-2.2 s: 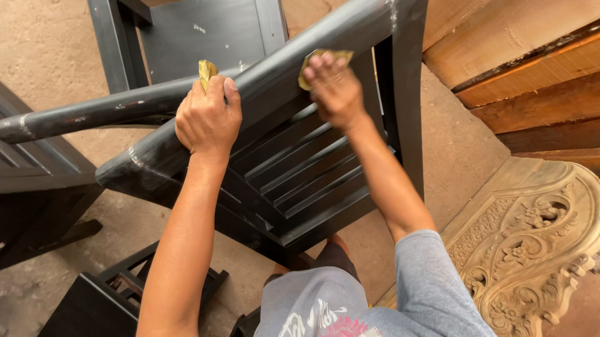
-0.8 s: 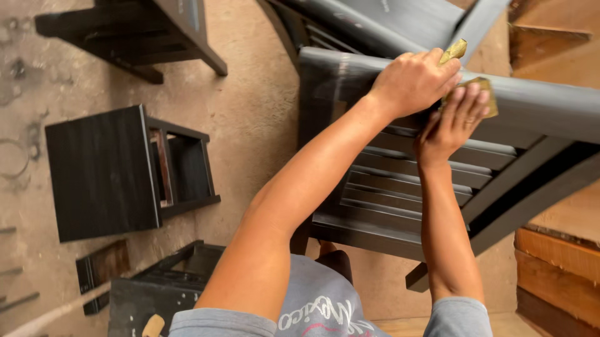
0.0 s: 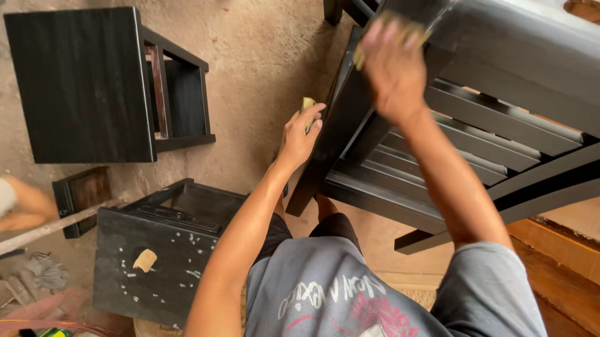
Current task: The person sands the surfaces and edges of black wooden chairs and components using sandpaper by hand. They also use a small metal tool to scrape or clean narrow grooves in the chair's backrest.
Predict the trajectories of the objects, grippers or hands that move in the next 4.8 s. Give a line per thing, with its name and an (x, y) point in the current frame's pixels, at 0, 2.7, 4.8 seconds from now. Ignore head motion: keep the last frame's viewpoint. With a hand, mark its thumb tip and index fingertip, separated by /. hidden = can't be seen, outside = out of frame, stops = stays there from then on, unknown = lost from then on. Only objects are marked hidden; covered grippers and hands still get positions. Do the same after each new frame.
right hand: (372, 65)/(366, 41) (389, 177)/(382, 175) (414, 158)/(420, 142)

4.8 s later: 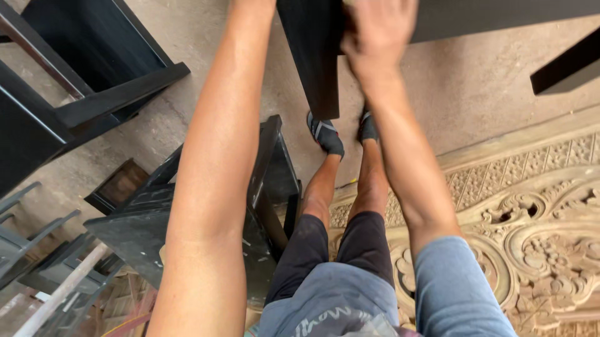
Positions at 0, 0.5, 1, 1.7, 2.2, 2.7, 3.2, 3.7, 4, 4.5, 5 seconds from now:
flat yellow and grey sandpaper piece: hidden (338, 19) outside outside hidden hidden hidden hidden (380, 38) (328, 73) (321, 47)
rolled yellow sandpaper piece: hidden outside (365, 15) (335, 11) outside outside outside outside outside outside (272, 2)
right hand: (367, 39)/(361, 2) (341, 30)/(325, 12) outside outside outside outside outside outside (378, 54)/(374, 41) (334, 88)/(315, 79) (318, 76)/(303, 67)

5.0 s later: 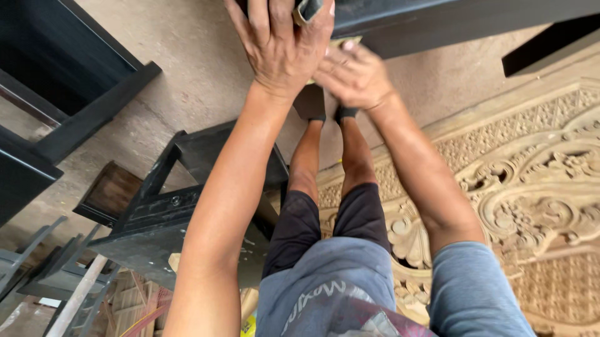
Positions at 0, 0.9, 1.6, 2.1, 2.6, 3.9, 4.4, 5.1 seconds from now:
flat yellow and grey sandpaper piece: (339, 47) (349, 18) (420, 21) (255, 55) (215, 63) (435, 9) (225, 45) (263, 37)
rolled yellow sandpaper piece: (307, 10) (305, 10) (111, 28) outside (29, 4) (62, 1) outside outside
left hand: (320, 6)/outside (304, 12)/outside (193, 16)/outside outside outside outside outside outside
right hand: (335, 75)/(321, 66) (331, 47)/(326, 14) (448, 27)/(432, 1) (282, 50)/(275, 43) (235, 56)/(233, 47) (408, 0)/outside (227, 51)/(232, 50) (267, 51)/(263, 43)

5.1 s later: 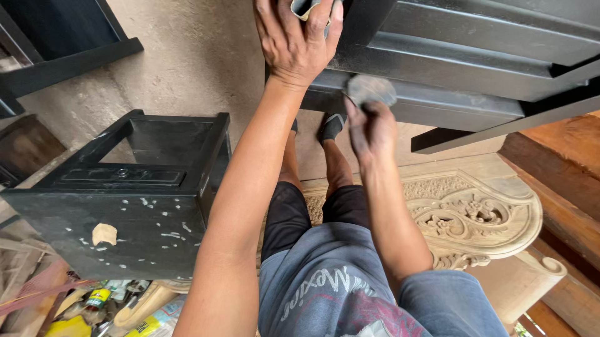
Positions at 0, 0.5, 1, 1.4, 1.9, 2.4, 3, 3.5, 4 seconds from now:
flat yellow and grey sandpaper piece: (371, 91) (335, 77) (353, 82) (410, 82) (468, 86) (388, 89) (424, 68) (430, 74) outside
rolled yellow sandpaper piece: (307, 7) (300, 9) outside outside outside outside (293, 5) (297, 24) (318, 42)
left hand: (333, 4)/outside (332, 5)/outside outside outside outside outside (324, 4)/outside (328, 23)/outside (338, 30)/(342, 16)
right hand: (369, 101)/(368, 94) (321, 75)/(327, 81) (348, 90)/(366, 90) (454, 55)/(458, 39) (458, 100)/(462, 68) (392, 102)/(378, 73) (416, 96)/(398, 75) (413, 104)/(420, 80) outside

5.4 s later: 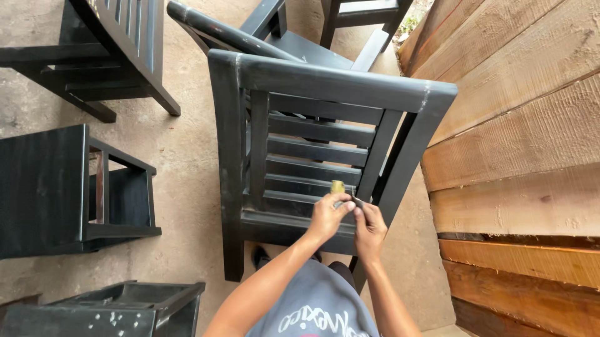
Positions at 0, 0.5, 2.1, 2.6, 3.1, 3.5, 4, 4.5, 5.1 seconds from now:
flat yellow and grey sandpaper piece: (357, 202) (323, 198) (305, 95) (327, 125) (336, 124) (328, 126) (386, 113) (354, 107) (332, 106)
rolled yellow sandpaper piece: (337, 190) (305, 181) hidden (260, 60) (259, 54) (286, 54) (287, 55) (283, 45) (282, 48)
left hand: (353, 204)/(350, 198) (316, 191)/(315, 190) (292, 57)/(279, 71) (269, 66)/(267, 59) (270, 63)/(270, 58) (297, 66)/(293, 58) (299, 58)/(296, 47) (297, 54)/(294, 47) (295, 54)/(295, 44)
right hand: (356, 209)/(356, 202) (321, 195)/(324, 184) (302, 94)/(304, 95) (331, 125)/(330, 116) (335, 132)/(332, 117) (331, 136)/(329, 120) (350, 117)/(355, 102) (346, 117)/(343, 100) (337, 118)/(331, 105)

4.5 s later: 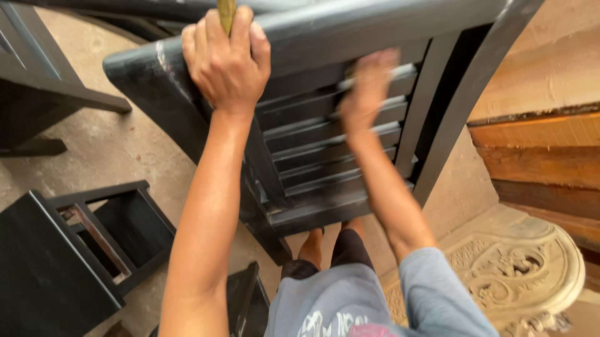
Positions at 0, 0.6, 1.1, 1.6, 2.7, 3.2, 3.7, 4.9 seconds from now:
flat yellow and grey sandpaper piece: (361, 70) (327, 76) (422, 82) hidden (430, 43) (421, 73) (418, 121) (341, 180)
rolled yellow sandpaper piece: (226, 13) (227, 18) hidden hidden (418, 61) (404, 47) hidden (268, 199)
left hand: (256, 24)/(248, 9) (253, 25)/(247, 2) (360, 0)/(341, 8) unknown
right hand: (350, 86)/(343, 64) (338, 91)/(326, 77) (409, 89)/(423, 68) (421, 57)/(442, 36) (421, 64)/(440, 44) (410, 94)/(430, 81) (408, 132)/(418, 112) (350, 190)/(341, 171)

